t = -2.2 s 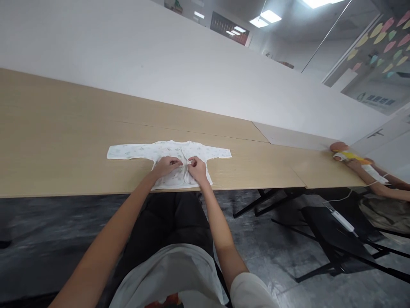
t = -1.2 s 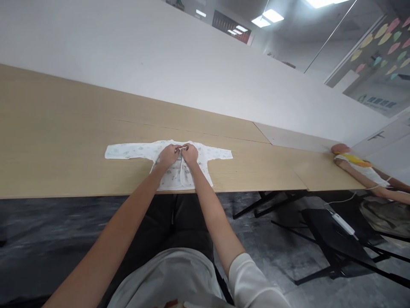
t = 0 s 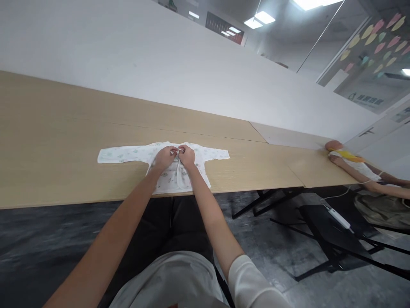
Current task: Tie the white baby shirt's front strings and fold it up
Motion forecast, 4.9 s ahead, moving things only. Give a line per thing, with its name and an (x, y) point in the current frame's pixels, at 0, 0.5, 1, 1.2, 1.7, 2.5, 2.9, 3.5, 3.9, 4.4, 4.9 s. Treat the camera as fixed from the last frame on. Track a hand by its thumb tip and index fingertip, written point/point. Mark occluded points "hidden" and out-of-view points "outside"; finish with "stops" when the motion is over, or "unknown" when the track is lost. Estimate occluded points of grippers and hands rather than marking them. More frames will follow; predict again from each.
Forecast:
left hand: (175, 153)/(178, 151) (174, 152)/(177, 151) (175, 151)/(177, 150) (175, 151)/(177, 150) (175, 151)/(176, 149) (175, 152)/(176, 146) (175, 152)/(174, 150) (172, 152)/(173, 148) (174, 154)/(177, 155) (170, 159)/(176, 159) (179, 160)/(180, 160)
right hand: (181, 152)/(177, 149) (182, 148)/(177, 149) (179, 153)/(178, 147) (177, 153)/(179, 147) (178, 153)/(178, 147) (179, 153)/(179, 148) (178, 152)/(179, 147) (180, 153)/(180, 148) (182, 153)/(177, 153) (173, 159)/(179, 160) (181, 159)/(180, 157)

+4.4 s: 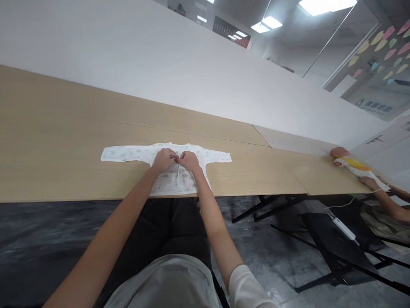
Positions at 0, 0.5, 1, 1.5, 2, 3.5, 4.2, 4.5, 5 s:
left hand: (173, 160)/(179, 160) (181, 161)/(182, 161) (181, 159)/(181, 159) (182, 159)/(182, 158) (179, 159)/(180, 156) (180, 171)/(181, 171) (182, 171)/(181, 170) (184, 168)/(180, 171) (179, 170)/(180, 172)
right hand: (175, 160)/(181, 161) (183, 160)/(183, 158) (183, 158)/(185, 154) (181, 160)/(184, 156) (183, 160)/(185, 156) (183, 171)/(181, 162) stops

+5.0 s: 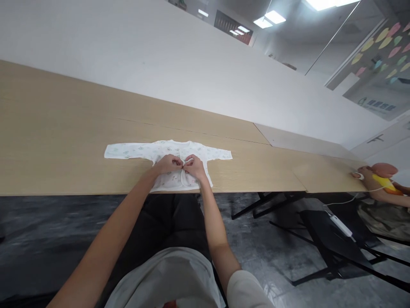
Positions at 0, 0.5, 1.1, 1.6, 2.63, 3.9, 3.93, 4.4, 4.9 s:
white patterned baby shirt: (179, 165) (179, 165) (180, 164) (180, 164) (181, 163) (177, 164) (178, 161) (177, 128) (177, 161)
left hand: (181, 167)/(181, 168) (180, 168)/(180, 169) (180, 168)/(180, 169) (179, 165)/(179, 166) (179, 150)/(179, 148) (147, 146)/(138, 140) (146, 142)/(137, 137) (134, 122)/(123, 122) (116, 166)/(121, 165)
right hand: (184, 168)/(185, 162) (184, 169)/(189, 163) (185, 168)/(190, 164) (186, 167)/(188, 163) (179, 190)/(175, 181) (209, 150)/(209, 150) (210, 146)/(210, 146) (223, 129)/(223, 129) (225, 165)/(223, 165)

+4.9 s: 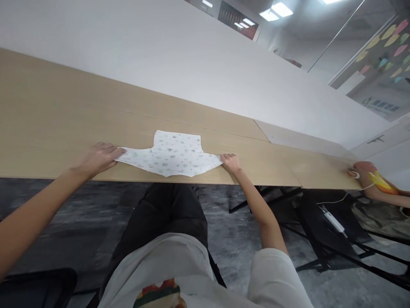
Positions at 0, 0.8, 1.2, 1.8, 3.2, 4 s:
left hand: (118, 156)/(123, 155) (102, 152)/(111, 142) (99, 143)/(109, 141) (109, 150)/(114, 148) (113, 148)/(110, 144) (181, 144)/(182, 140)
right hand: (223, 160)/(221, 159) (238, 156)/(235, 158) (233, 156)/(233, 157) (235, 157)/(234, 154) (165, 154)/(167, 153) (179, 137)/(180, 138)

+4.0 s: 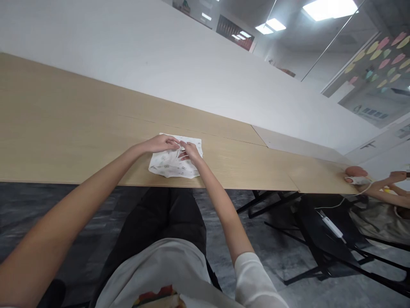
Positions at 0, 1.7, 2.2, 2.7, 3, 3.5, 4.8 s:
white patterned baby shirt: (177, 157) (179, 147) (177, 147) (177, 145) (180, 146) (179, 148) (177, 148)
left hand: (180, 148)/(181, 144) (158, 149)/(160, 152) unknown
right hand: (178, 141)/(179, 142) (202, 154)/(198, 152) (200, 143)/(199, 141) (201, 144)/(201, 139) (203, 144)/(203, 140) (201, 148)/(202, 142) (200, 150)/(199, 148)

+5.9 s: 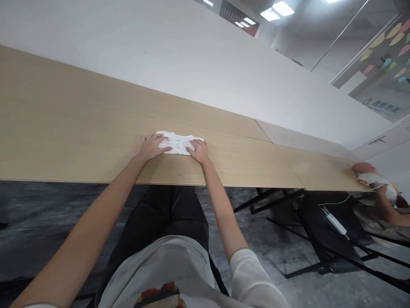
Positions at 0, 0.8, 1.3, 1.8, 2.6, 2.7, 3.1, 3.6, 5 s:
white patterned baby shirt: (178, 144) (179, 144) (177, 144) (178, 143) (176, 144) (177, 144) (178, 147) (186, 118) (183, 161)
left hand: (170, 147)/(168, 139) (173, 151)/(176, 144) (154, 141)/(155, 140) unknown
right hand: (186, 148)/(188, 144) (186, 149)/(185, 147) (199, 146)/(200, 144) (201, 146)/(203, 149) (198, 142)/(200, 137) (197, 142)/(199, 137) (198, 144)/(198, 142) (220, 101)/(218, 107) (204, 138)/(200, 136)

